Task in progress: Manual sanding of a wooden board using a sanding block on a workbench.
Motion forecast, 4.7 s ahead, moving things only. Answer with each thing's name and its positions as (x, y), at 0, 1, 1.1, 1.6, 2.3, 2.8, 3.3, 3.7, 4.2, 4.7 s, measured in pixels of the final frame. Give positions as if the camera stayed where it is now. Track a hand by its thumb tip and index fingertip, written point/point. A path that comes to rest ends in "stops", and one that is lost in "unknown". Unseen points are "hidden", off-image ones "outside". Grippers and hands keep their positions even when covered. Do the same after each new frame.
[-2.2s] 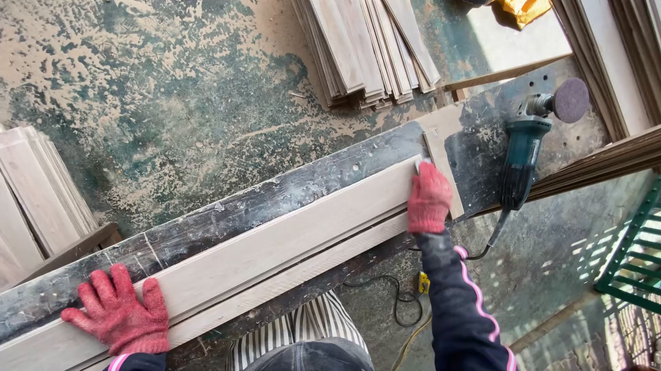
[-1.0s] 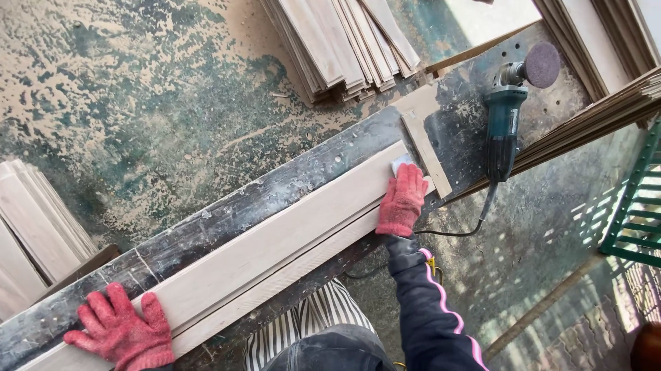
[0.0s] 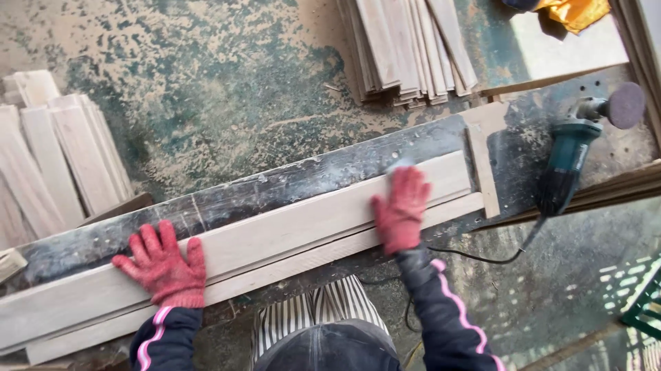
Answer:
small blue-grey sanding block: (402, 170) (362, 207) (317, 213) (293, 227) (232, 254) (217, 268) (365, 234) (277, 250) (285, 249) (365, 213)
left hand: (198, 241)/(165, 222) (189, 248)/(154, 233) (188, 247)/(152, 233) (188, 249)/(152, 235) (179, 249)/(148, 234) (180, 249)/(151, 231) (185, 251)/(173, 236) (220, 234)/(202, 222) stops
right hand: (375, 196)/(398, 167) (353, 241)/(358, 207) (306, 253)/(307, 217) (287, 272)/(284, 234) (225, 305)/(227, 263) (214, 315)/(215, 275) (372, 265)/(361, 235) (307, 280)/(278, 253) (314, 280)/(285, 255) (386, 244)/(366, 220)

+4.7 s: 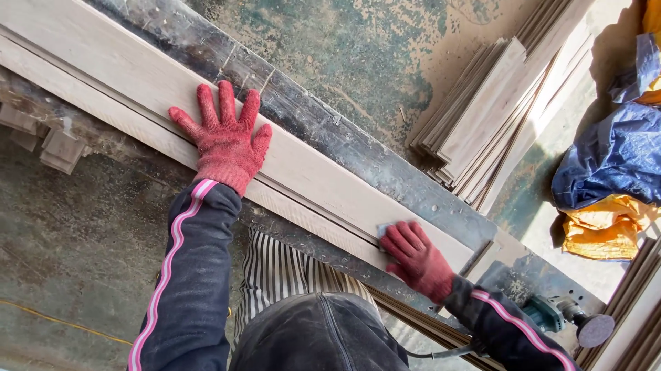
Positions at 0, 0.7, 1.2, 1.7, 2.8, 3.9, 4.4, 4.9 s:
small blue-grey sanding block: (388, 233) (374, 222) (438, 255) (433, 253) (448, 255) (448, 253) (423, 238) (404, 224)
left hand: (265, 128)/(252, 99) (266, 128)/(248, 93) (266, 131)/(247, 95) (260, 130)/(239, 92) (256, 132)/(236, 95) stops
right hand: (382, 273)/(381, 239) (366, 254)/(368, 223) (425, 286)/(428, 255) (421, 283)/(425, 252) (434, 284)/(443, 253) (427, 281)/(438, 253) (395, 266)/(412, 236) (367, 251)/(390, 220)

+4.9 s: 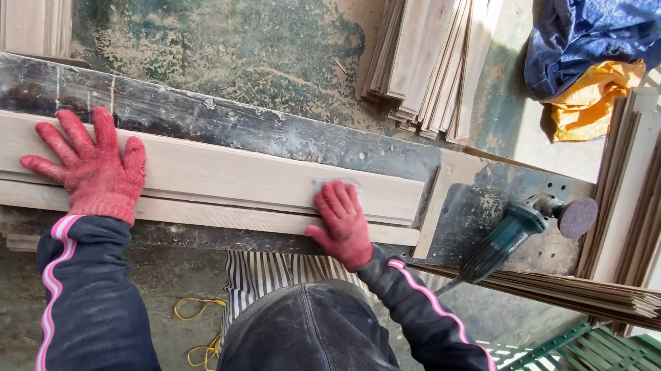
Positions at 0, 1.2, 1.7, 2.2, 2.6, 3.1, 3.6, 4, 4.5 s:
small blue-grey sanding block: (333, 191) (340, 195) (358, 202) (377, 203) (235, 184) (202, 204) (47, 150) (175, 184) (152, 183)
left hand: (134, 145)/(96, 111) (136, 144)/(95, 111) (139, 145)/(99, 110) (147, 139)/(112, 109) (106, 146)/(101, 108) (27, 102)/(24, 91) outside outside outside
right hand: (303, 230)/(315, 191) (323, 211)/(324, 199) (347, 211)/(353, 204) (367, 206)/(370, 208) (220, 188)/(221, 207) (194, 218)/(197, 205) (56, 179)/(30, 156) (186, 214)/(165, 191) (167, 219)/(142, 187)

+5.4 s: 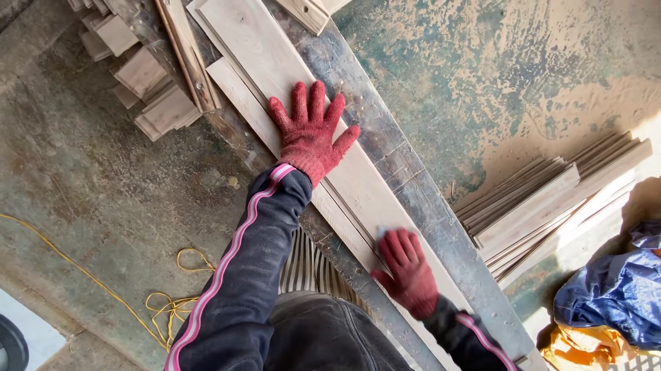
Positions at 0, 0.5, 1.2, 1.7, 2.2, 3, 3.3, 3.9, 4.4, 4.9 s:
small blue-grey sanding block: (387, 237) (390, 249) (393, 248) (368, 156) (411, 223) (402, 174) (406, 219) (371, 176) (382, 203) (411, 265)
left hand: (353, 129)/(337, 99) (353, 130)/(335, 94) (356, 131)/(338, 93) (357, 131)/(339, 95) (359, 134)/(340, 95) (361, 132)/(341, 89) stops
right hand: (364, 274)/(377, 240) (371, 289)/(384, 252) (370, 286)/(387, 250) (335, 193)/(358, 154) (374, 258)/(393, 225) (359, 209)/(386, 170) (371, 254)/(393, 220) (344, 224)/(355, 179) (346, 246)/(365, 205) (380, 299)/(397, 264)

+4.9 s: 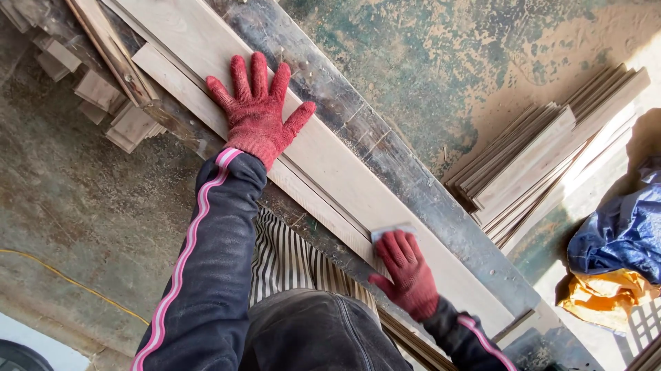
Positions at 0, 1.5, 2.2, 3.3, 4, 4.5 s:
small blue-grey sanding block: (391, 236) (390, 191) (409, 204) (507, 281) (440, 246) (449, 254)
left hand: (310, 106)/(281, 63) (322, 129)/(327, 91) (323, 134)/(336, 117) (423, 203)/(404, 191) stops
right hand: (363, 277)/(377, 238) (336, 180)/(371, 177) (357, 197)/(396, 182) (475, 263)/(497, 257) (389, 257)/(419, 235) (393, 266)/(428, 243)

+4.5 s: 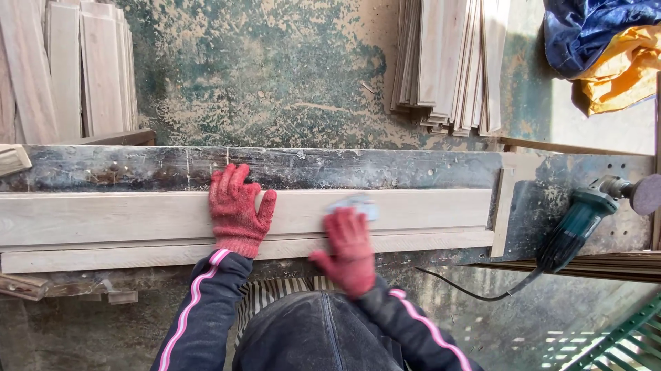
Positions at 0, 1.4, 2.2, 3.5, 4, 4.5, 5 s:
small blue-grey sanding block: (351, 211) (415, 228) (370, 217) (275, 223) (328, 221) (351, 235) (256, 222)
left hand: (276, 191)/(258, 188) (266, 194)/(245, 186) (268, 191)/(246, 157) (264, 186)/(246, 157) (260, 181)/(241, 153) (172, 182)/(139, 156) (162, 187)/(141, 161)
right hand: (308, 256)/(323, 216) (404, 262)/(404, 227) (371, 249)/(363, 216) (285, 274)/(274, 232) (327, 273)/(324, 232) (341, 267)/(340, 236) (237, 254)/(247, 221)

